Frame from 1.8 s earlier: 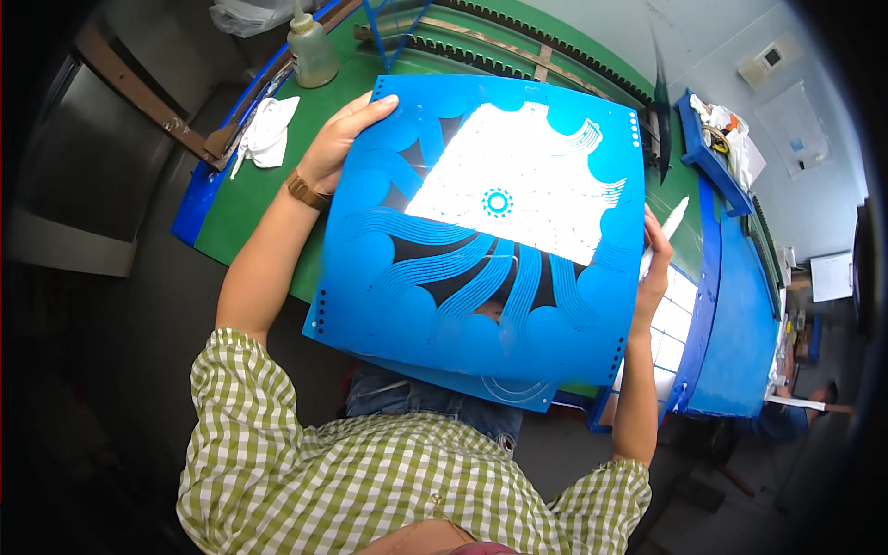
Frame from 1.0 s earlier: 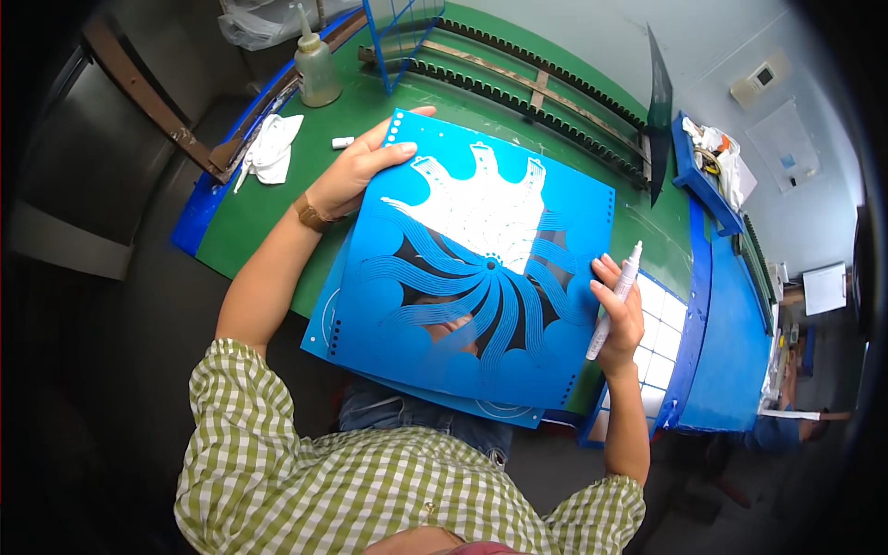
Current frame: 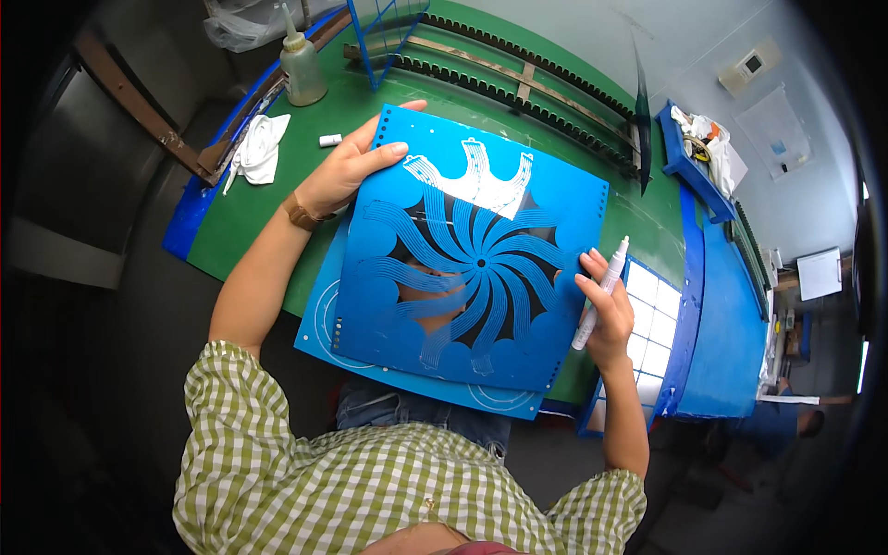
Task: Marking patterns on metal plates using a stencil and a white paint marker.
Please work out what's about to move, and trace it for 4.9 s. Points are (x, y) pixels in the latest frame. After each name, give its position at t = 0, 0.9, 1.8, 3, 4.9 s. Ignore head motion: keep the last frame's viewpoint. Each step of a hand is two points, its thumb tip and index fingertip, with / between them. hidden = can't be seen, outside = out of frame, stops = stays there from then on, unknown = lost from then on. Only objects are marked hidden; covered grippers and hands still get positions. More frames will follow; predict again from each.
blue plate with swirl pattern: (477, 257) (470, 272) (474, 273) (472, 276) (512, 232)
white paint marker: (601, 293) (601, 317) (609, 335) (629, 281) (637, 305)
left hand: (407, 146)/(420, 108) (393, 160)/(422, 106) (387, 161)/(414, 103) (379, 117)/(418, 138) (413, 209)/(438, 187)
right hand: (582, 294)/(579, 279) (580, 313)/(579, 299) (583, 324)/(586, 315) (582, 302)/(598, 279) (607, 275)/(603, 285)

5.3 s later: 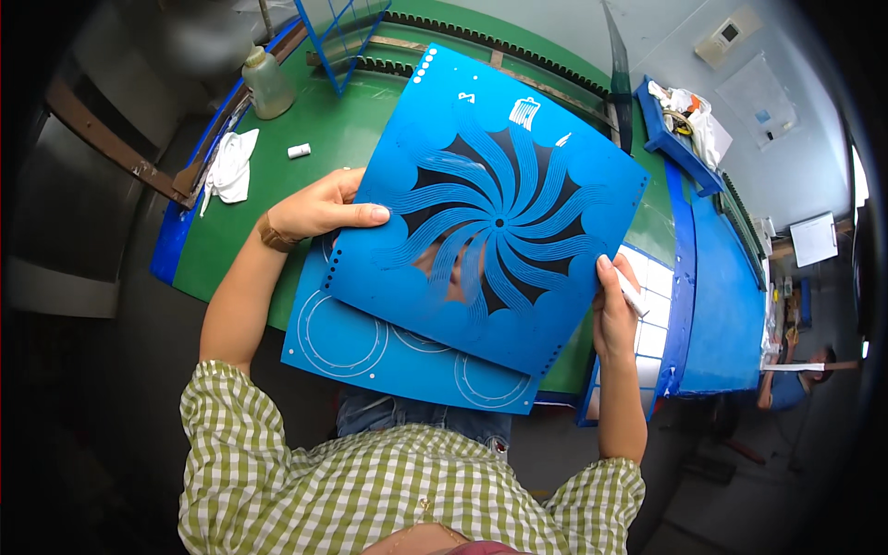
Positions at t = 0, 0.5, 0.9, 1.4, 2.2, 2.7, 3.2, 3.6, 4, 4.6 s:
blue plate with swirl pattern: (493, 222) (495, 226) (495, 228) (468, 255) (444, 281) (775, 164) (673, 98) (650, 82) (626, 117) (626, 117)
blue plate with five circles: (402, 357) (402, 357) (402, 357) (402, 357) (402, 357) (402, 357) (402, 357) (402, 357) (431, 305) (436, 290)
white paint marker: (629, 291) (629, 294) (631, 294) (624, 307) (624, 300) (800, 334) (708, 137) (683, 128) (617, 252) (556, 274)
left hand: (384, 216)/(410, 189) (383, 218)/(410, 193) (380, 220)/(406, 199) (376, 186)/(395, 169) (365, 202)/(389, 185) (341, 149)/(377, 159) (338, 144)/(373, 152) (346, 143)/(375, 151) (369, 186)/(364, 174) (355, 141)/(380, 151)
right hand: (603, 261)/(597, 267) (603, 267)/(597, 269) (607, 269)/(597, 262) (594, 282)/(585, 285) (592, 281)/(579, 278) (809, 279)/(798, 282) (701, 124)/(705, 128) (670, 108)/(685, 107) (602, 240)/(606, 225) (529, 295)/(545, 249)

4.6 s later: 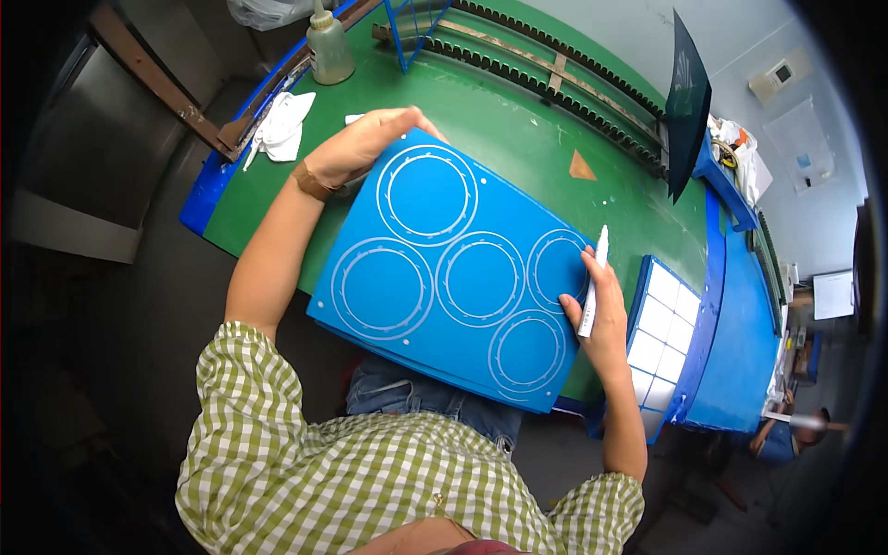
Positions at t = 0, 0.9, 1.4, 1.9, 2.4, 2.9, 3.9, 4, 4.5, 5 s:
blue plate with five circles: (479, 279) (509, 243) (487, 167) (450, 184) (445, 193) (423, 151) (467, 257) (468, 247) (498, 244) (511, 260)
white paint marker: (594, 282) (672, 292) (664, 306) (644, 303) (608, 314) (631, 285) (640, 311) (651, 313) (670, 321) (645, 310)
left hand: (420, 118)/(440, 133) (407, 111)/(427, 112) (364, 78)/(406, 73) (350, 71)/(400, 68) (349, 68)/(392, 65) (332, 56)/(378, 51) (397, 99)/(433, 108) (391, 93)/(431, 100) (400, 93)/(446, 96) (386, 81)/(461, 105)
right hand: (565, 298)/(588, 256) (658, 288)/(672, 259) (649, 291)/(647, 287) (630, 293)/(627, 277) (592, 316)/(594, 297) (598, 285)/(622, 266) (627, 308)/(644, 287) (636, 309)/(653, 285) (619, 319)/(661, 292) (621, 306)/(628, 289)

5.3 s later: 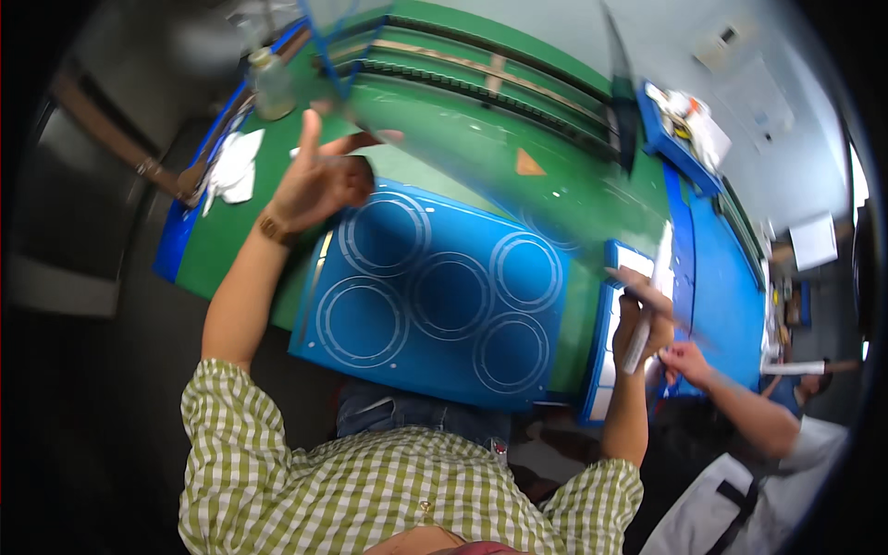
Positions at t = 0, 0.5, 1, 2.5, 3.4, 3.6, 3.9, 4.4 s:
blue plate with five circles: (486, 194) (485, 240) (490, 244) (472, 236) (466, 237) stops
white paint marker: (649, 302) (641, 315) (637, 314) (647, 279) (574, 345) (568, 349) (568, 350) (612, 366)
left hand: (308, 113)/(384, 140) (330, 143)/(367, 149) (369, 177)/(387, 167) (355, 168)/(374, 164) (366, 174)/(375, 172) (367, 174)/(376, 172) (367, 173)/(375, 172) (360, 173)/(372, 166)
right hand: (615, 299)/(628, 281) (620, 279)/(605, 277) (612, 280)/(606, 288) (644, 269)/(635, 249) (525, 336)/(530, 335) (520, 339)/(527, 337) (518, 338)/(527, 337) (563, 343)/(569, 338)

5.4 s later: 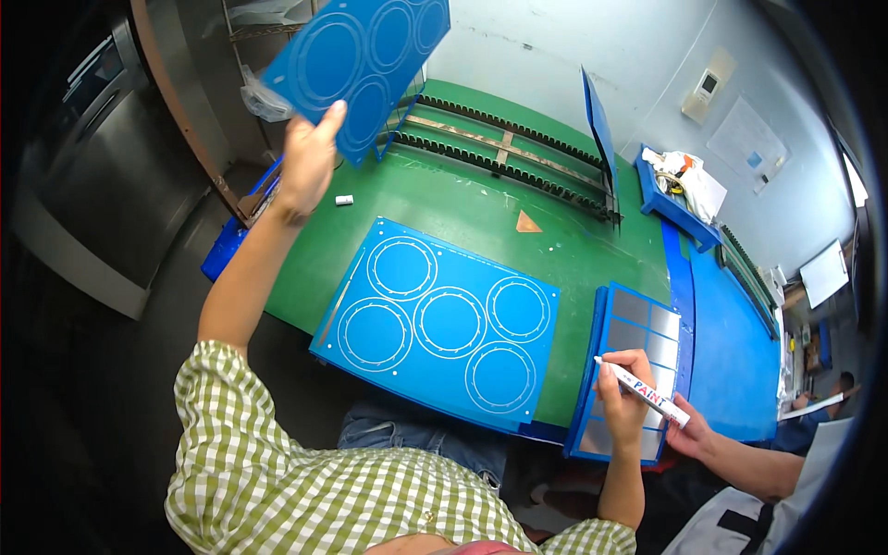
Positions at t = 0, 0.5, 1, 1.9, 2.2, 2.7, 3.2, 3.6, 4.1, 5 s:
blue plate with five circles: (364, 55) (421, 63) (407, 91) (396, 114) stops
blue plate with five circles: (448, 322) (448, 322) (448, 322) (454, 327) (455, 330) (461, 322) (463, 302) (453, 279) (462, 279) (479, 282)
white paint marker: (644, 391) (657, 411) (646, 400) (557, 338) (586, 333) (595, 331) (614, 328) (616, 339) stops
left hand: (342, 103)/(342, 82) (406, 96)/(400, 79) (395, 104)/(392, 91) (364, 177)/(365, 166) (362, 180)/(370, 175) (360, 179)/(373, 181) (376, 203)/(393, 208) (367, 193)/(383, 194) (376, 198)/(389, 198) (391, 207)/(406, 201)
right hand: (605, 366)/(609, 363) (624, 384)/(627, 382) (607, 372)/(612, 369) (537, 326)/(562, 303) (564, 313)/(583, 300) (575, 303)/(594, 289) (591, 293)/(601, 283) (595, 301)/(599, 292) (588, 309)/(604, 297) (590, 308)/(595, 299)

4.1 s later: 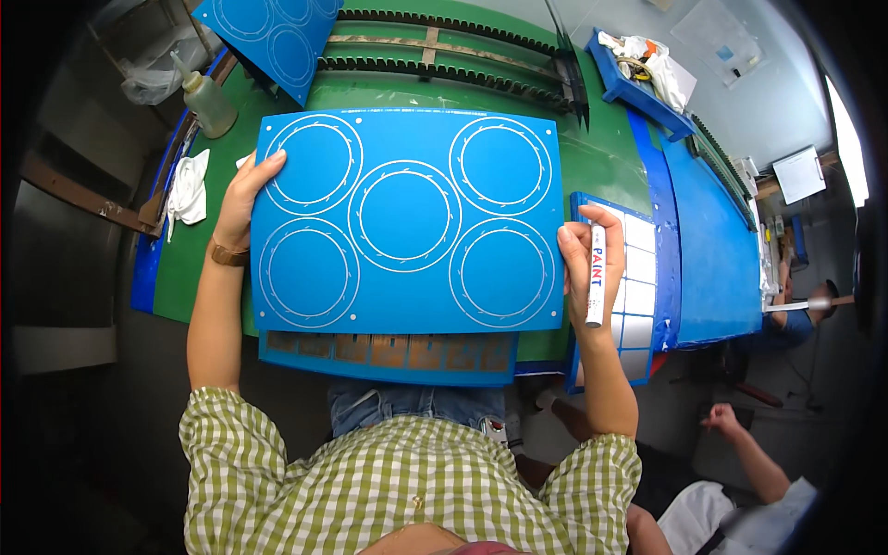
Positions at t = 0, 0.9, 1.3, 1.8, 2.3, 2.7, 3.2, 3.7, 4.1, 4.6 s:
blue plate with five circles: (405, 215) (425, 216) (429, 223) (397, 229) (400, 260) (485, 142) (401, 265) (403, 266) (412, 266) (420, 267)
white paint marker: (597, 273) (593, 260) (593, 264) (589, 257) (575, 298) (616, 319) (580, 319) (558, 286) (623, 218) (577, 196)
left hand: (278, 151)/(297, 144) (296, 157)/(316, 142) (276, 143)/(313, 134) (274, 145)/(310, 127) (284, 151)/(317, 137) (259, 140)/(336, 168) (256, 137)/(324, 144) (300, 169)/(324, 144) (303, 176)/(324, 144) (302, 177)/(326, 144)
right hand: (564, 230)/(581, 211) (564, 223)/(569, 211) (565, 226)/(570, 216) (562, 242)/(584, 218) (547, 270)/(568, 240) (597, 257)/(612, 242) (556, 275)/(562, 257) (564, 248)/(569, 226) (574, 202)/(560, 193) (517, 177)/(527, 188)

